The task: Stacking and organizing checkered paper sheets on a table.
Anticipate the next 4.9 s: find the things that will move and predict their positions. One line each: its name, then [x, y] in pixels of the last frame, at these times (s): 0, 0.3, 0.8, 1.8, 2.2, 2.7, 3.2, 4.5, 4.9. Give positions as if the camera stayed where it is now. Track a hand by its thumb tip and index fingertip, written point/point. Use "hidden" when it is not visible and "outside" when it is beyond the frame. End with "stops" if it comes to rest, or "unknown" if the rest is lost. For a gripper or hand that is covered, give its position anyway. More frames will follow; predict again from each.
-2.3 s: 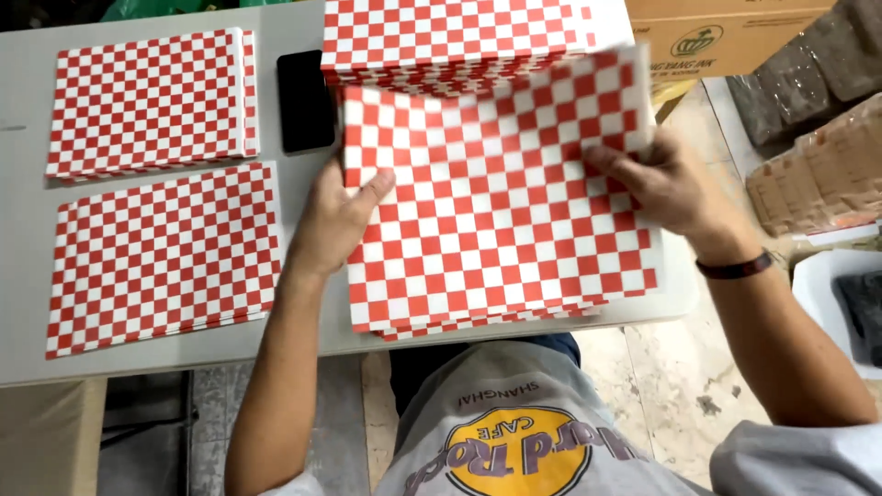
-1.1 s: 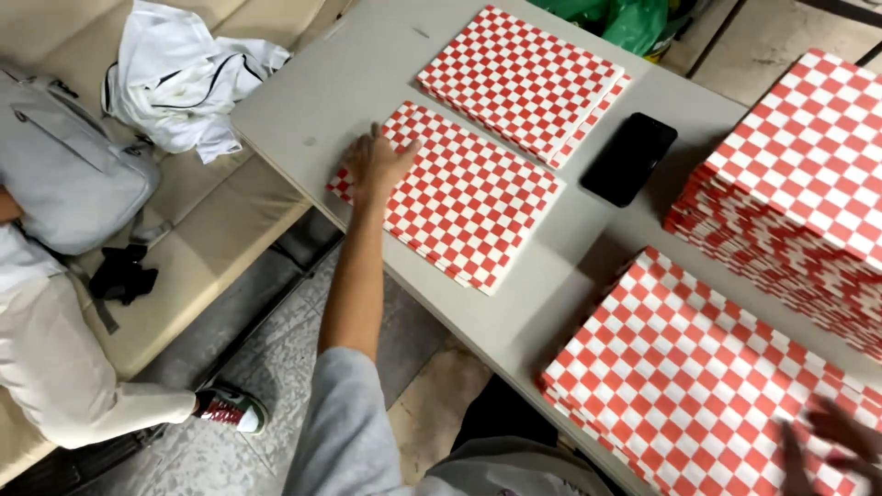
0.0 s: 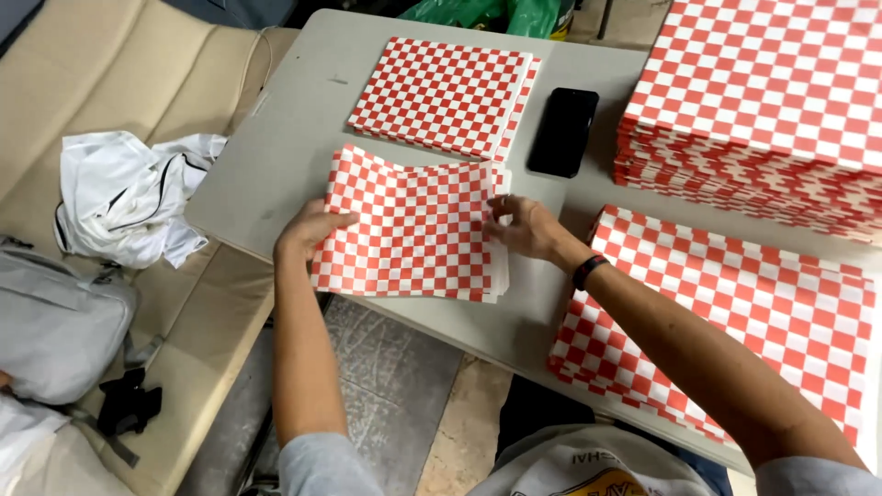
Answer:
bunch of red-and-white checkered paper sheets: [413, 230] [399, 218] [413, 255] [413, 182] [619, 251] [724, 359] [773, 361] [728, 350] [736, 366]
left hand: [360, 217]/[352, 207] [344, 205]/[335, 188] [353, 247]/[351, 239] [356, 212]/[336, 186] [515, 244]/[510, 220] [661, 300]/[651, 306] [667, 299]/[659, 293] [668, 294]/[701, 275] [654, 334]/[706, 319]
right hand: [476, 226]/[485, 207] [472, 183]/[512, 175] [465, 225]/[473, 222] [477, 180]/[473, 171] [739, 249]/[738, 222] [844, 390]/[852, 362] outside [852, 401]/[825, 368] [849, 378]/[811, 316]

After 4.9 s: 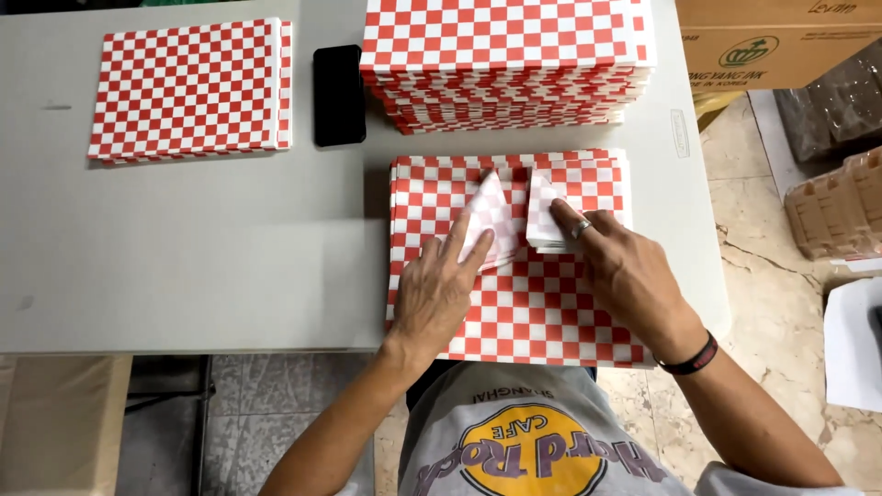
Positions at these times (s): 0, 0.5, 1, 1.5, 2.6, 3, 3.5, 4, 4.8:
bunch of red-and-white checkered paper sheets: [517, 269] [521, 275] [517, 295] [519, 292] [547, 206] [507, 262] stops
left hand: [450, 267]/[484, 237] [440, 263]/[470, 216] [477, 288]/[495, 248] [466, 286]/[485, 243] [402, 221]/[405, 182] [405, 253]/[348, 203] [440, 358]/[394, 259] [503, 345]/[538, 296] [357, 219]/[350, 204]
right hand: [594, 245]/[557, 204] [598, 244]/[599, 229] [568, 269]/[552, 252] [572, 262]/[552, 237] [682, 183]/[675, 171] [641, 215]/[670, 201] [609, 247]/[624, 248] [493, 173]/[515, 178] [689, 109]/[650, 129]

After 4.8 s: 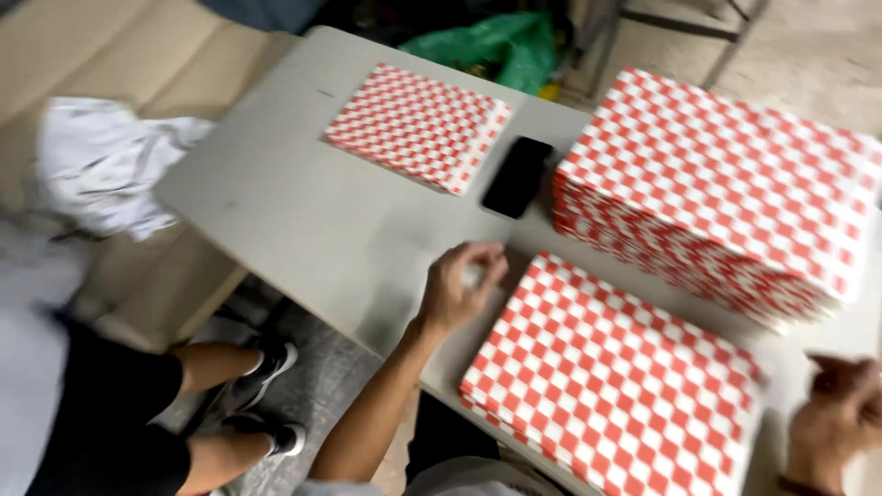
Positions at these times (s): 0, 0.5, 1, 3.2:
left hand: [501, 272]/[502, 258] [465, 245]/[462, 248] [497, 206]/[478, 169] [474, 235]/[481, 223]

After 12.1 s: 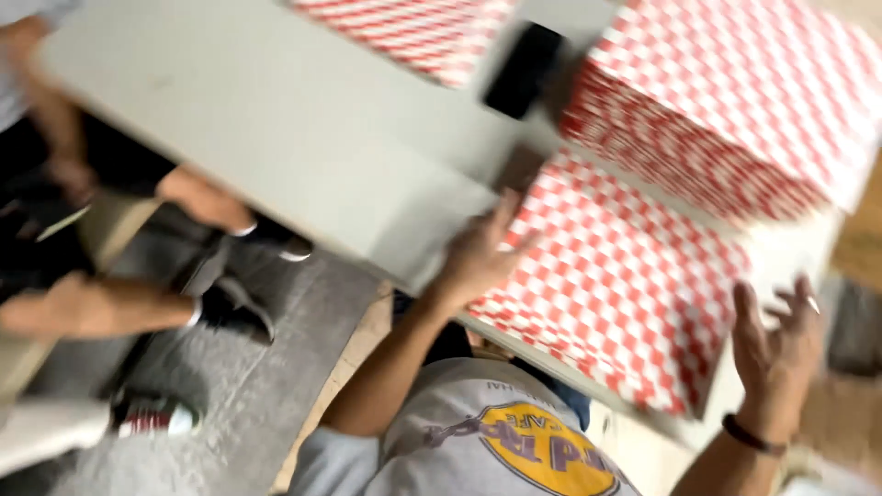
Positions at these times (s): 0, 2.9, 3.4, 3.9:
left hand: [540, 237]/[514, 193] [481, 201]/[464, 228] [443, 206]/[464, 192] [522, 109]/[523, 66]

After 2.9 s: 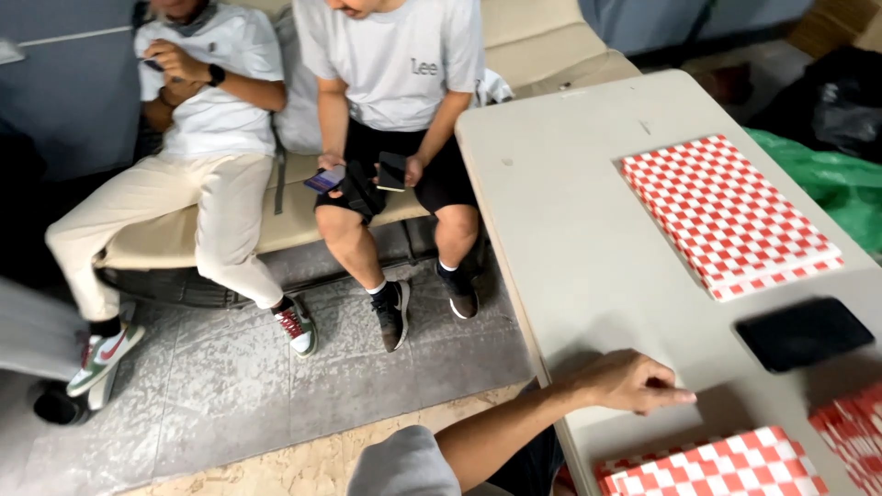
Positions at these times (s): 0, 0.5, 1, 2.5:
left hand: [691, 396]/[651, 405] [641, 373]/[672, 379] [795, 359]/[822, 327] [659, 335]/[661, 332]

